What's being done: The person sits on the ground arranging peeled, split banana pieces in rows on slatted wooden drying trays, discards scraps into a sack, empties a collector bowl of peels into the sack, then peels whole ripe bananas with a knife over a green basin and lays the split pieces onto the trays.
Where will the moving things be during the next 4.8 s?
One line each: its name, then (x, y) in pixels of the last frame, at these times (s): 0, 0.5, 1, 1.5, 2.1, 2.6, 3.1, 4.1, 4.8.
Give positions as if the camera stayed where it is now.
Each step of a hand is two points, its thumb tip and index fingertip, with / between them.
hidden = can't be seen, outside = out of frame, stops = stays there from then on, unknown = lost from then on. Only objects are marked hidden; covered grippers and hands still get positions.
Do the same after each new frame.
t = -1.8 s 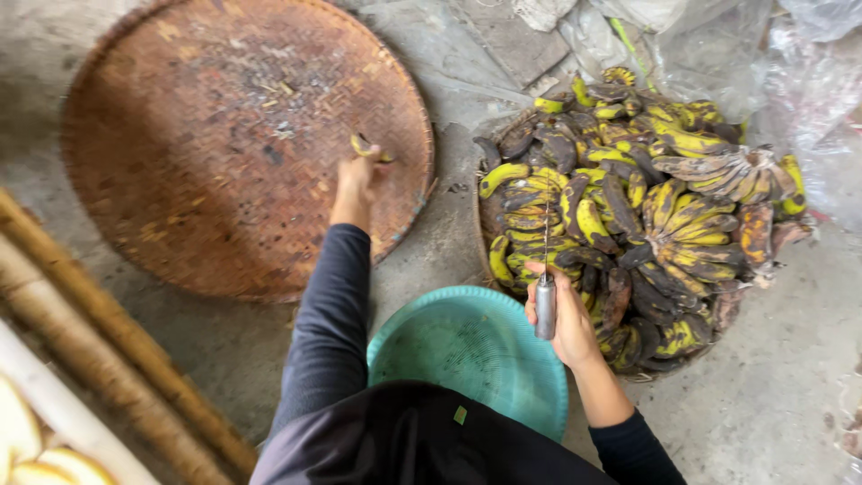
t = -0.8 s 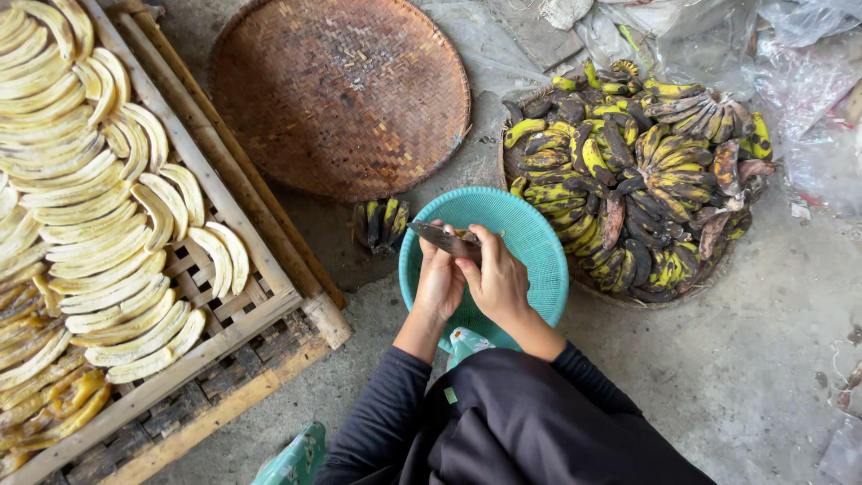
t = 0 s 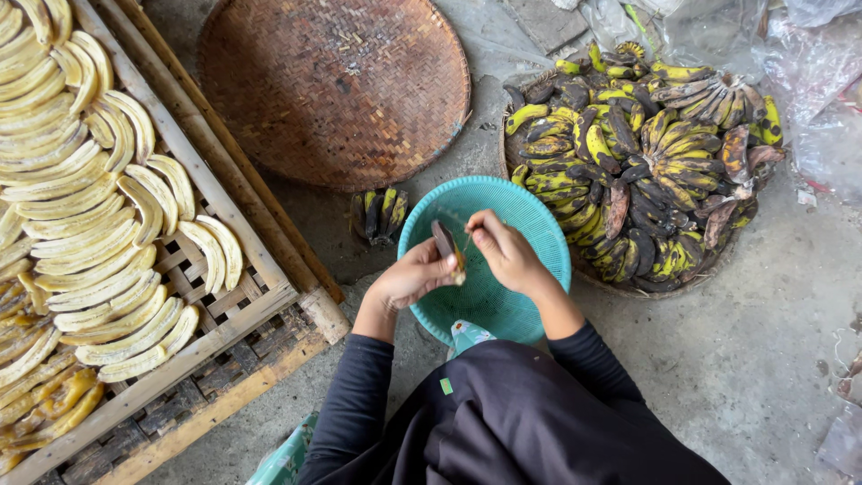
steel knife: (465, 226) (485, 216) (436, 237) (488, 236) (495, 237) (498, 228) (498, 230) (545, 209) (433, 262)
small ripe banana: (448, 251) (441, 238) (451, 234) (457, 233) (446, 226) (436, 216) (462, 227) (450, 247) (426, 233)
left hand: (454, 254)/(461, 242) (451, 241)/(440, 224) (447, 243)/(443, 222) (444, 235)/(442, 226) (431, 226)/(428, 210) (437, 222)/(428, 201) (460, 233)/(455, 211) (432, 212)/(455, 202) (399, 207)/(418, 193)
right hand: (477, 227)/(475, 223) (487, 229)/(495, 203) (452, 257)/(459, 225) (497, 220)/(474, 233) (506, 219)/(483, 231) (485, 234)/(485, 225) (482, 221)/(482, 223) (525, 217)/(518, 214) (459, 270)/(440, 230)

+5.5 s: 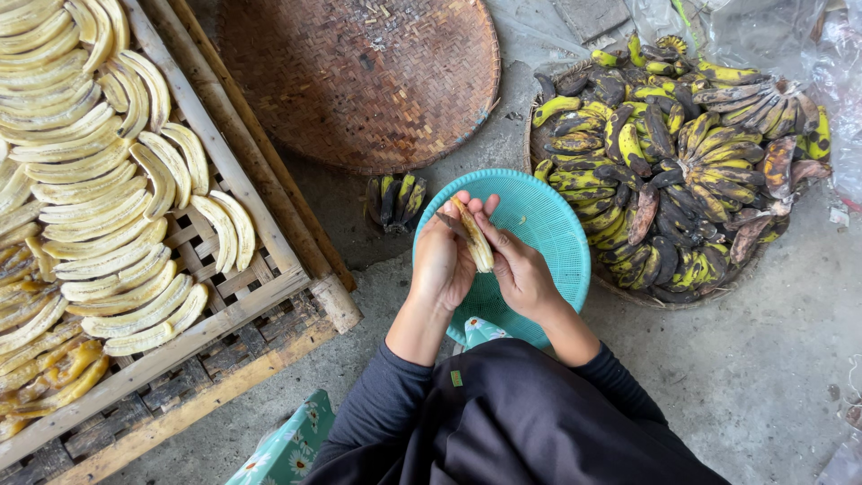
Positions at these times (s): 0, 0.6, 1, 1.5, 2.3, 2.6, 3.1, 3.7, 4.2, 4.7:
steel knife: (465, 237) (471, 184) (431, 170) (294, 160) (302, 210) (278, 192) (268, 222) (238, 180) (300, 187) (280, 209)
small ripe banana: (473, 234) (460, 192) (203, 127) (219, 212) (216, 214) (198, 228) (164, 237) (225, 235) (264, 252) (250, 267)
left hand: (446, 201)/(465, 198) (467, 173)/(481, 162) (242, 144)/(244, 135) (248, 224)/(240, 205) (252, 208)/(241, 192) (199, 208)/(202, 199) (146, 200)/(131, 186) (166, 183)/(238, 173) (262, 268)/(260, 259) (250, 252)/(242, 244)
right hand: (487, 252)/(480, 213) (486, 211)/(497, 164) (442, 190)/(451, 143) (277, 169)/(280, 170) (278, 235)/(280, 215) (256, 224)/(253, 218) (291, 249)/(287, 235) (245, 230)/(235, 206) (291, 222)/(297, 213) (270, 246)/(277, 236)

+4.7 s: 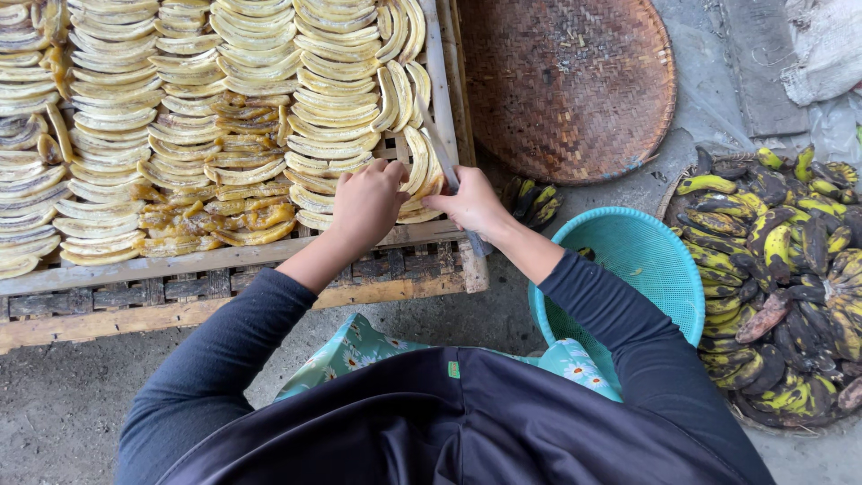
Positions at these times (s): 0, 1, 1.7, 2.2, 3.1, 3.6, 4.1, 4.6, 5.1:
steel knife: (448, 172) (714, 206) (694, 221) (574, 189) (663, 152) (576, 132) (655, 140) (676, 153) (699, 167)
small bunch of bananas: (533, 202) (536, 206) (513, 207) (572, 166) (614, 173) (573, 153) (615, 157) (613, 179) (641, 176)
blackened banana: hidden hidden hidden (517, 167) (570, 331) stops
dark yellow-patched banana: hidden hidden hidden hidden hidden (541, 199) (587, 267) (552, 315) (552, 315)
left hand: (407, 198)/(402, 188) (522, 198)/(524, 186) (500, 214)/(484, 203) (536, 184)/(536, 171) (598, 196)/(598, 154) (554, 172)/(566, 182) (614, 249)/(619, 217) (603, 207)/(588, 196) (606, 230)/(616, 211)
right hand: (426, 200)/(433, 194) (687, 200)/(684, 200) (670, 219)/(665, 215) (572, 201)/(581, 175) (623, 174)/(633, 162) (579, 165)/(591, 150) (626, 165)/(639, 152) (629, 193)/(635, 179) (661, 187)/(675, 175)

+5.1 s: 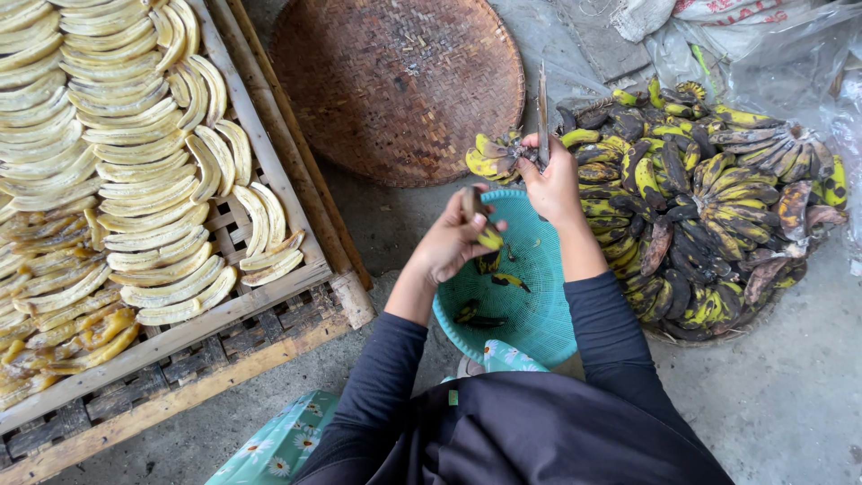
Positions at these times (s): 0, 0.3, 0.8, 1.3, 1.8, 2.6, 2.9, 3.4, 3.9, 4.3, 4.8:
steel knife: (543, 132) (549, 129) (550, 133) (494, 124) (438, 115) (476, 237) (477, 227) (544, 191) (527, 210) (541, 207) (529, 210)
small bunch of bananas: (496, 156) (500, 153) (499, 156) (484, 167) (432, 152) (423, 158) stops
dark yellow-patched banana: (480, 221) (495, 235) (482, 262) (470, 287) stops
small yellow banana: hidden hidden hidden hidden (433, 197) (476, 220) (480, 217) (482, 230) (492, 231) (485, 233) (471, 215)
left hand: (481, 216)/(486, 195) (497, 242)/(507, 218) (507, 271)/(509, 232) (481, 196)/(470, 193) (428, 197)/(441, 195) (457, 205)/(487, 219) (474, 214)/(488, 217) (477, 233)/(486, 209) (487, 230)/(488, 218) (475, 223)/(490, 217) (461, 213)/(462, 205)
right hand: (519, 160)/(525, 145) (523, 155)/(530, 140) (523, 160)/(528, 145) (493, 171)/(499, 157) (439, 133)/(445, 115) (477, 251)/(489, 208) (486, 240)/(496, 215) (551, 197)/(539, 210) (500, 223)/(505, 216) (512, 221)/(510, 220) (510, 230)/(507, 222)

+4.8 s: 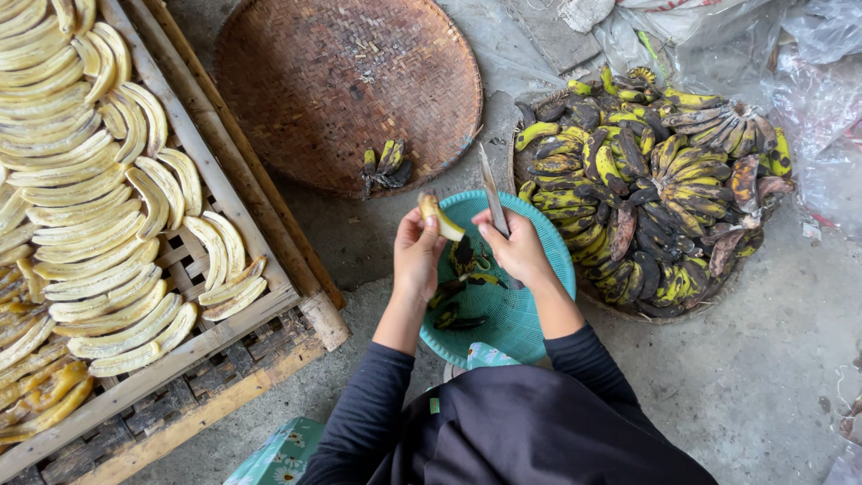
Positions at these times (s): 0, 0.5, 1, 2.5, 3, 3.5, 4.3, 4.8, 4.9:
steel knife: (496, 209) (473, 209) (469, 199) (413, 262) (424, 244) (367, 198) (266, 115) (266, 183) (267, 172)
small yellow banana: (439, 218) (454, 227) (452, 237) (403, 241) (426, 245) (419, 238) (205, 191) (215, 189) (164, 159)
left hand: (429, 217)/(430, 209) (449, 221)/(448, 216) (462, 235)/(459, 220) (361, 213)/(384, 206) (399, 212)/(419, 210) (386, 218)/(419, 204) (210, 215)/(209, 179) (200, 198)/(203, 180) (176, 176)/(162, 162)
right hand: (479, 231)/(475, 222) (467, 233)/(469, 232) (483, 221)/(485, 217) (438, 278)/(423, 243) (448, 266)/(438, 229) (442, 252)/(432, 213) (299, 151)/(298, 134) (239, 174)/(240, 169) (244, 193)/(250, 177)

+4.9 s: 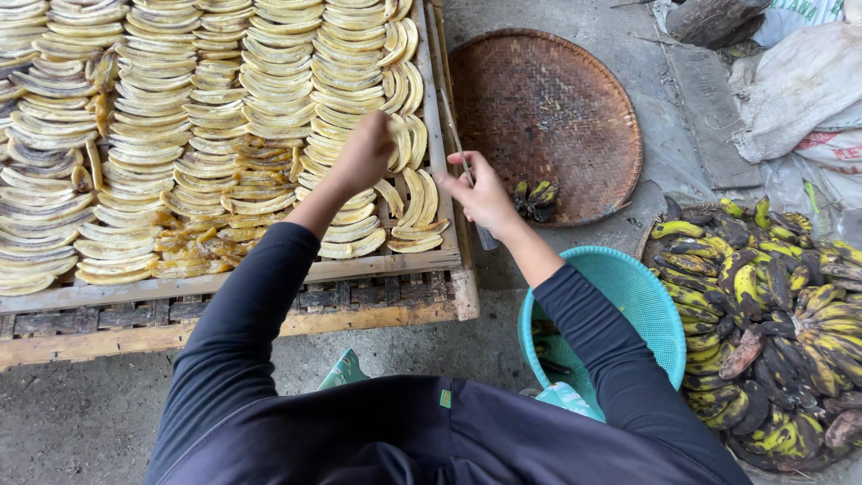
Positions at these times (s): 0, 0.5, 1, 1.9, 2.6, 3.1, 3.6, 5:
steel knife: (465, 168) (358, 156) (381, 155) (427, 175) (459, 168) (482, 163) (609, 182) (684, 302)
small yellow banana: (393, 129) (311, 148) (348, 158) (392, 156) (388, 195) (395, 201) (415, 200) (415, 200)
left hand: (393, 144)/(390, 131) (320, 138)/(319, 141) (364, 158)/(360, 153) (400, 146)/(404, 138) (392, 214)/(388, 185) (399, 221)/(386, 199) (413, 203)/(406, 175) (525, 188)/(522, 174)
right hand: (442, 176)/(447, 167) (376, 196)/(388, 174) (397, 194)/(414, 174) (400, 182)/(405, 179) (401, 202)/(407, 193) (458, 181)/(464, 174) (579, 194)/(581, 188) (664, 294)/(656, 292)

